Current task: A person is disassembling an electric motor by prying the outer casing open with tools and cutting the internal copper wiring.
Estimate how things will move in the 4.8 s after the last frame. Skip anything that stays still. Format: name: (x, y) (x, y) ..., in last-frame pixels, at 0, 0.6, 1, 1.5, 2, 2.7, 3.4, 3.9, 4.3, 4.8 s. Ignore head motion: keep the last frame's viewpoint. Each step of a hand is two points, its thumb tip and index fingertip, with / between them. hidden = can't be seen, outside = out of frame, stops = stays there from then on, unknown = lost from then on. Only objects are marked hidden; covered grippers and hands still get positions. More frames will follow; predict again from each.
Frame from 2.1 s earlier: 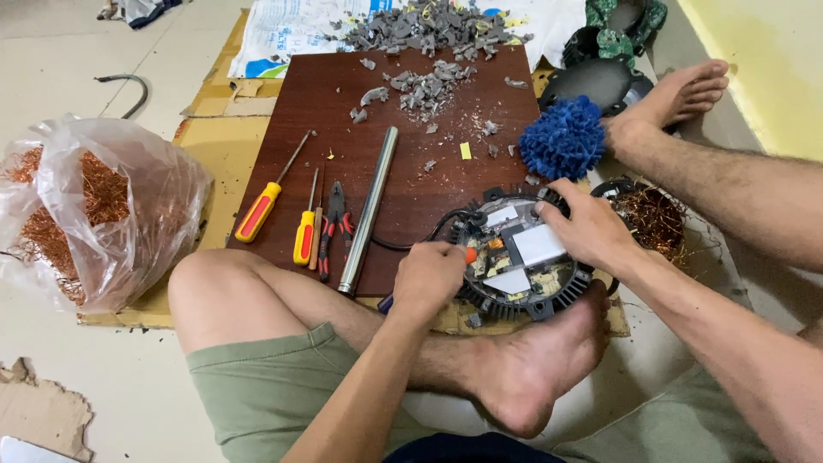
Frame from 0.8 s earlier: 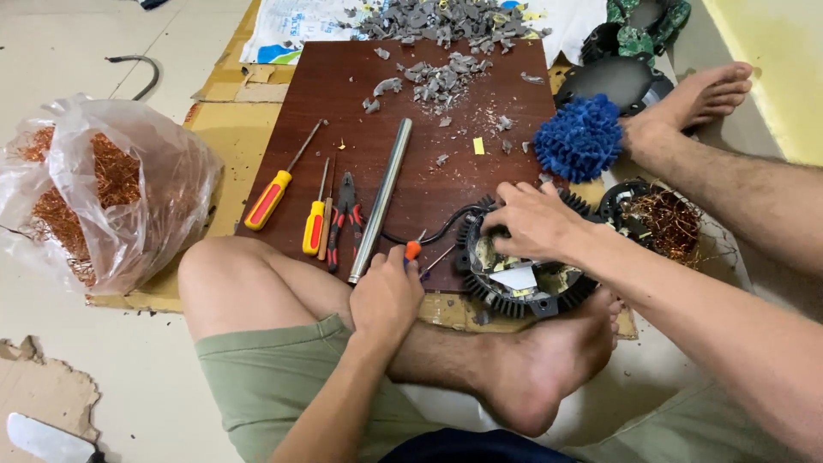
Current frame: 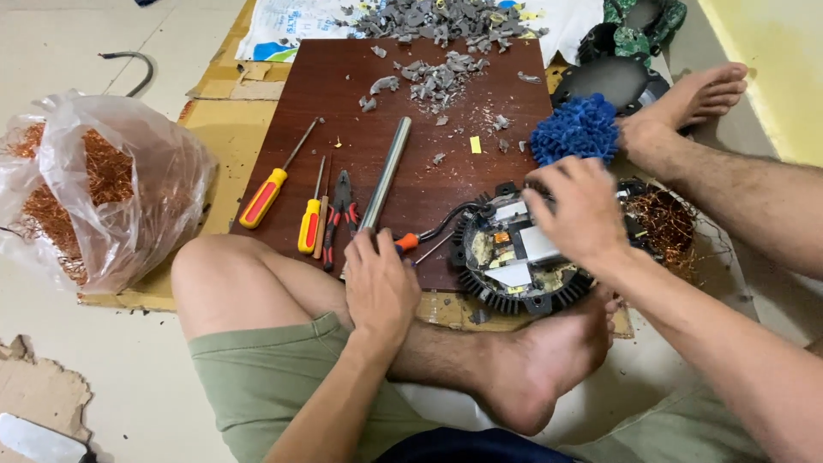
orange and blue screwdriver: (404, 244) (408, 246) (422, 258) (422, 258) (422, 258) (422, 258) (479, 250) (494, 238) (500, 233) (513, 217)
dark blue-handled long screwdriver: (424, 257) (424, 257) (427, 258) (454, 270) (492, 220) (544, 151) (536, 152) (533, 143) stops
left hand: (408, 266)/(385, 234) (409, 271)/(407, 260) (425, 274)/(421, 266) (433, 281)/(436, 278) (464, 216)/(460, 218) (421, 254)/(397, 242) (470, 253)/(473, 251) (488, 249)/(494, 229) (486, 246)/(498, 229) (524, 223)/(519, 190)
right hand: (527, 193)/(527, 179) (513, 227)/(546, 182) (527, 231)/(547, 183) (523, 231)/(544, 183) (487, 245)/(476, 216) (514, 193)/(523, 217) (512, 223)/(530, 191) (527, 228)/(534, 215) (529, 229)/(534, 216) (520, 229)/(523, 221)

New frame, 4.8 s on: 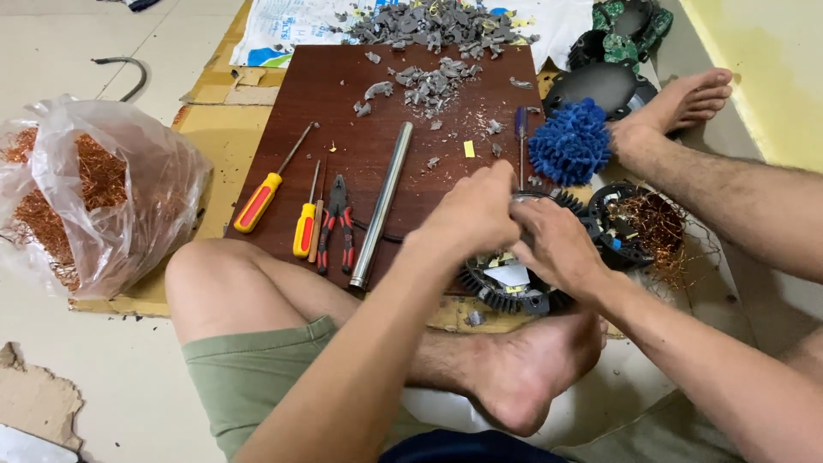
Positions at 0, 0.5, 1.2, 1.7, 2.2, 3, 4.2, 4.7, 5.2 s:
orange and blue screwdriver: (498, 219) (509, 205) (501, 205) (508, 210) (506, 207) (512, 209) (507, 212) (507, 212) (495, 222)
shiny metal tube: (382, 206) (375, 203) (461, 204) (487, 190) (479, 164) (487, 208) (376, 185) (417, 211) (417, 211)
left hand: (510, 226)/(505, 193) (365, 228)/(362, 228) (457, 246)/(448, 266) (482, 257)/(461, 277) (481, 232)/(461, 254) (481, 259)/(459, 285) (373, 207)/(352, 217) (444, 161)/(440, 177) (501, 151)/(497, 174)
right hand: (507, 232)/(509, 224) (494, 226)/(508, 220) (498, 227)/(499, 210) (505, 241)/(506, 221) (502, 237)/(508, 223) (509, 239)/(512, 226) (569, 188)/(577, 172) (547, 185)/(581, 210) (529, 199)/(555, 214)

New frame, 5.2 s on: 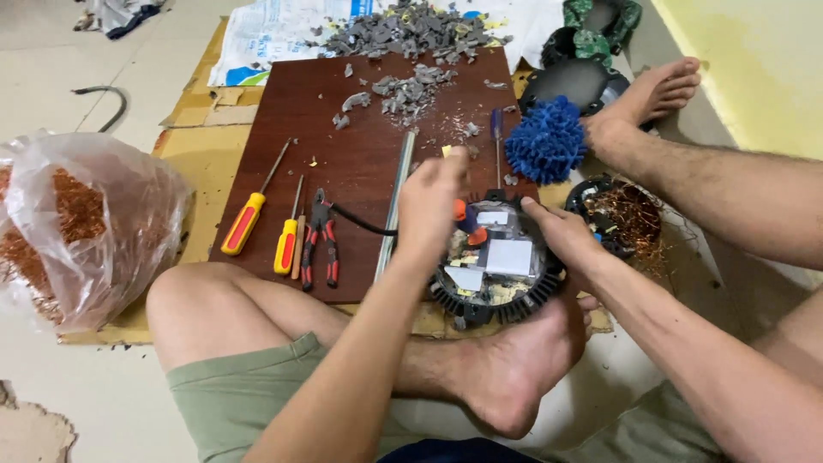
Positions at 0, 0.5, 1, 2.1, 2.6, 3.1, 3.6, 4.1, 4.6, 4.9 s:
round black finned motor casing: (495, 258) (493, 269) (493, 268) (485, 256) (472, 274) (486, 266) (483, 267) (488, 257) (486, 248) (490, 259)
orange and blue screwdriver: (469, 224) hidden hidden (489, 240) (484, 268) (459, 251) (457, 244) (454, 236) (451, 229) (448, 238)
left hand: (464, 154)/(466, 177) (511, 200)/(523, 224) (532, 202)/(533, 238) (570, 251)/(526, 243) (565, 252)/(547, 270) (446, 213)/(442, 230) (516, 266)/(512, 271) (475, 243)/(476, 253) (448, 231)/(450, 229) (444, 238)/(446, 237)
right hand: (501, 199)/(532, 211) (497, 215)/(513, 221) (515, 233)/(527, 231) (510, 213)/(498, 238) (509, 213)/(502, 241) (498, 205)/(511, 216) (502, 209)/(517, 221) (520, 205)/(537, 220) (509, 222)/(515, 202) (506, 223)/(507, 202)

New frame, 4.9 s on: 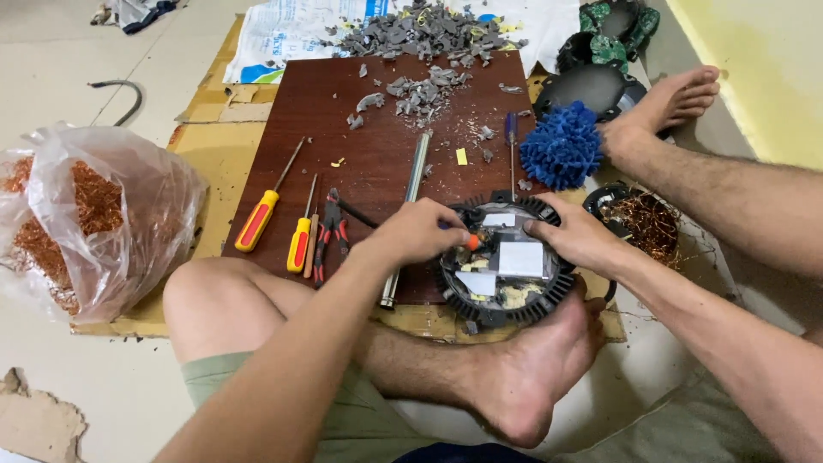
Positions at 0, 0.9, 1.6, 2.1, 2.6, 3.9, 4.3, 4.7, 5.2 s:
round black finned motor casing: (507, 261) (492, 281) (485, 281) (477, 294) (483, 281) (488, 264) (480, 268) stops
orange and blue screwdriver: (465, 238) hidden (456, 256) (442, 280) hidden hidden (432, 267) (428, 295) (423, 294)
left hand: (464, 238)/(464, 237) (487, 239)/(487, 242) (450, 254)/(448, 252) (448, 280)/(445, 275) (457, 281)/(451, 276) (474, 275)/(471, 267) (431, 277)/(436, 260) (428, 313)/(422, 291) (426, 308)/(422, 294)
right hand: (525, 226)/(526, 204) (520, 249)/(520, 224) (503, 243)/(505, 217) (503, 251)/(503, 228) (506, 243)/(506, 219) (513, 229)/(518, 213) (497, 224)/(511, 197) (464, 247)/(468, 223) (521, 181)/(520, 183)

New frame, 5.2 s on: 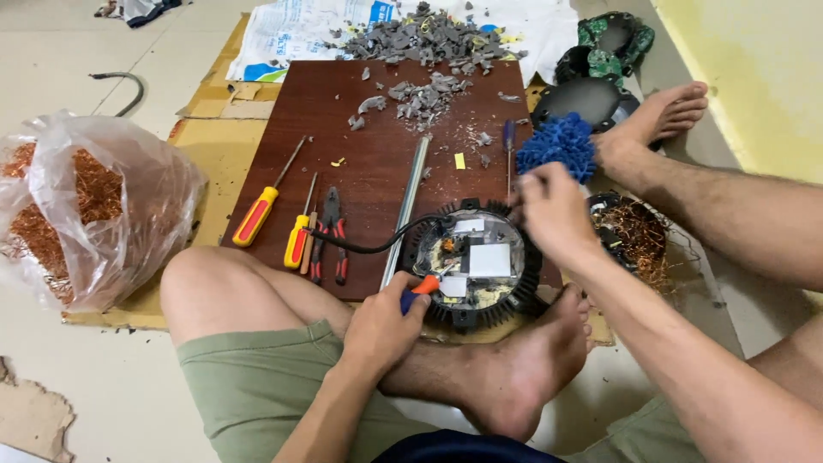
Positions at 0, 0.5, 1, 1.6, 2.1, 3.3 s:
orange and blue screwdriver: (422, 289) (430, 276) (453, 254) (456, 247) hidden hidden
left hand: (424, 302)/(420, 290) (434, 279)/(430, 271) (443, 260)/(443, 262) (438, 227)/(428, 230) (469, 262)/(468, 258) (466, 244)/(457, 254)
right hand: (518, 182)/(517, 184) (512, 198)/(524, 195) (489, 218)/(499, 207) (493, 225)/(506, 212) stops

